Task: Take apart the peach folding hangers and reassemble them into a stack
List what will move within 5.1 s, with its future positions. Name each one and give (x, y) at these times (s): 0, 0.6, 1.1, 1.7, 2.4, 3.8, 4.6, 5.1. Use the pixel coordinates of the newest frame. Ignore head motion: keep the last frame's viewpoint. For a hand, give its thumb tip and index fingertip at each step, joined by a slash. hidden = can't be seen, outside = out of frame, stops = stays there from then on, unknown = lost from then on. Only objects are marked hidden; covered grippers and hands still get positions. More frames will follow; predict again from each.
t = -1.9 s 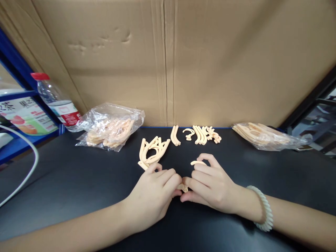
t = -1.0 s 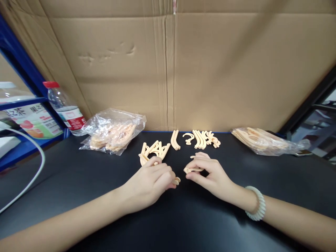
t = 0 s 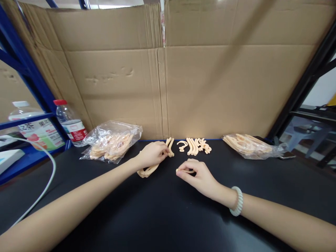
peach hanger hook: (185, 169) (182, 164) (180, 141) (175, 143) (178, 142) stops
peach folding hanger: (148, 170) (148, 170) (148, 170) (148, 170) (148, 170) (151, 162) (158, 153) (177, 179)
left hand: (166, 153)/(168, 155) (166, 156)/(167, 157) (175, 157)/(174, 154) (170, 153)/(171, 147) (154, 177)/(158, 172) (151, 170)/(150, 168) (151, 175)/(158, 173) (162, 208)/(175, 219)
right hand: (176, 171)/(178, 177) (176, 169)/(177, 173) (179, 144)/(178, 147) (177, 149)/(174, 150) (179, 186)/(170, 183) (182, 189)/(172, 183) (186, 174)/(180, 157) (183, 180)/(182, 174)

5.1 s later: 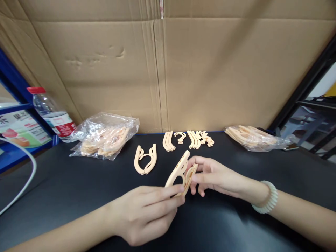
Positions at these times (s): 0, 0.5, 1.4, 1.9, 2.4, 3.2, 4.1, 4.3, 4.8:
peach folding hanger: (181, 176) (209, 137) (171, 182) (178, 185) (171, 209) (163, 226) (159, 184) stops
small peach hanger extension: hidden hidden (185, 181) (220, 167) (216, 179) (214, 190) (217, 130) (212, 133) (209, 135)
left hand: (167, 211)/(183, 222) (164, 186)/(161, 174) (167, 179)/(165, 189) (173, 194)/(173, 190) (184, 187)/(187, 193) (183, 196)/(176, 216) (167, 164)/(171, 162) stops
right hand: (190, 179)/(187, 171) (218, 138)/(216, 137) (199, 175)/(198, 172) (197, 175)/(204, 176) (191, 185)/(189, 188) (189, 195)/(187, 205) (218, 137)/(215, 135) (215, 137)/(210, 135) (208, 135)/(207, 135)

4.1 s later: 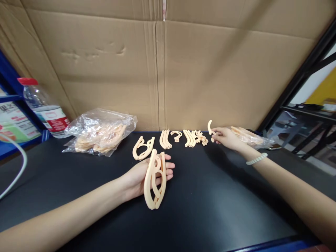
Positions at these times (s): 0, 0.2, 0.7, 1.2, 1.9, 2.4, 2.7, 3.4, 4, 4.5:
peach folding hanger: (156, 180) (155, 180) (155, 181) (155, 180) (167, 175) (171, 166) (169, 162) (166, 160) stops
small peach hanger extension: (211, 130) (207, 133) (204, 135) hidden hidden (200, 134) stops
peach curved hanger arm: hidden hidden hidden hidden hidden hidden hidden (186, 156) (193, 152) (195, 149)
left hand: (164, 161)/(168, 158) (164, 161)/(169, 158) (164, 161)/(169, 158) (163, 161)/(169, 158) (173, 158)/(178, 154) (172, 151)/(179, 155) (171, 158)/(174, 156) (167, 153)/(170, 156) (170, 154)/(171, 159) (169, 153)/(170, 160)
right hand: (212, 137)/(209, 135) (209, 137)/(204, 135) (203, 134)/(202, 135) (199, 146)/(195, 138) (189, 161)/(181, 153) (172, 187)/(177, 181) (176, 178)/(178, 179) (185, 166)/(182, 173) (181, 166)/(181, 173) (181, 165)/(182, 175)

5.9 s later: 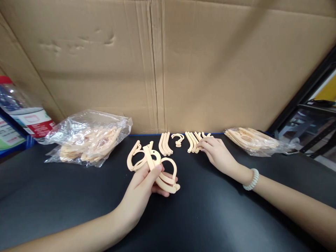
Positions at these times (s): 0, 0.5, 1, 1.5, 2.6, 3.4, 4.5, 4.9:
peach folding hanger: (162, 173) (162, 173) (167, 175) (166, 184) (169, 191) (168, 196) (156, 191) (156, 191)
small peach hanger extension: hidden hidden hidden (171, 180) (198, 194) (196, 209) (206, 140) (207, 143)
left hand: (166, 163)/(166, 172) (166, 162)/(167, 171) (175, 170)/(173, 172) (175, 173)/(174, 170) (173, 175)/(178, 174) (171, 180)/(170, 186) (162, 155)/(158, 165) (156, 155)/(152, 162)
right hand: (203, 147)/(198, 150) (210, 149)/(200, 151) (193, 179)/(180, 178) (188, 185)/(178, 175) (181, 174)/(178, 182) (179, 192)/(192, 201) (211, 141)/(201, 137) (174, 223)/(165, 207)

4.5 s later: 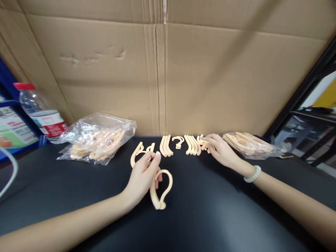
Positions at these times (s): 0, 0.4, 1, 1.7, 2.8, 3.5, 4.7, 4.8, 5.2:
peach folding hanger: (158, 186) (158, 185) (166, 182) (166, 184) (152, 172) (159, 148) (158, 145) stops
peach hanger hook: (168, 179) (174, 178) (182, 177) (189, 167) (188, 168) (188, 165) (186, 164) (186, 164) (180, 136)
left hand: (163, 154)/(160, 163) (158, 153)/(155, 161) (165, 168)/(167, 149) (174, 188)/(174, 195) (173, 181)/(176, 189) (156, 155)/(162, 155) (172, 180)/(179, 161) (172, 179)/(177, 161) (169, 177)/(176, 165)
right hand: (209, 144)/(199, 140) (173, 213)/(165, 199) (189, 177)/(180, 184) (179, 191)/(182, 187) (182, 185)/(185, 186) (181, 176)/(184, 178) (182, 171)/(180, 170) (182, 167)/(180, 167) (176, 143)/(175, 142)

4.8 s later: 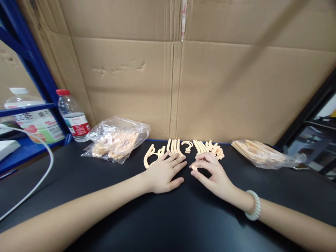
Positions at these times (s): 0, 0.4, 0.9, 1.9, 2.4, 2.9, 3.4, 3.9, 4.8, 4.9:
peach folding hanger: (153, 155) (153, 155) (153, 155) (157, 157) (156, 157) (152, 158) (166, 158) (194, 188) (191, 196) (190, 202)
peach hanger hook: (197, 166) (190, 140) (188, 144) stops
left hand: (183, 181)/(188, 164) (181, 178)/(186, 167) (179, 175)/(181, 173) (152, 156)/(152, 154) (158, 168)/(155, 163) (155, 168)/(147, 168) (166, 179)/(165, 179) (187, 213)/(189, 179) (190, 194)/(187, 198) (190, 195)/(182, 206)
right hand: (193, 169)/(192, 169) (187, 146)/(185, 145) (190, 148)/(187, 147) outside outside/(192, 239) (204, 227)/(196, 227) (204, 200)/(197, 185) (206, 180)/(202, 179) (204, 195)/(196, 187) (203, 198)/(195, 189)

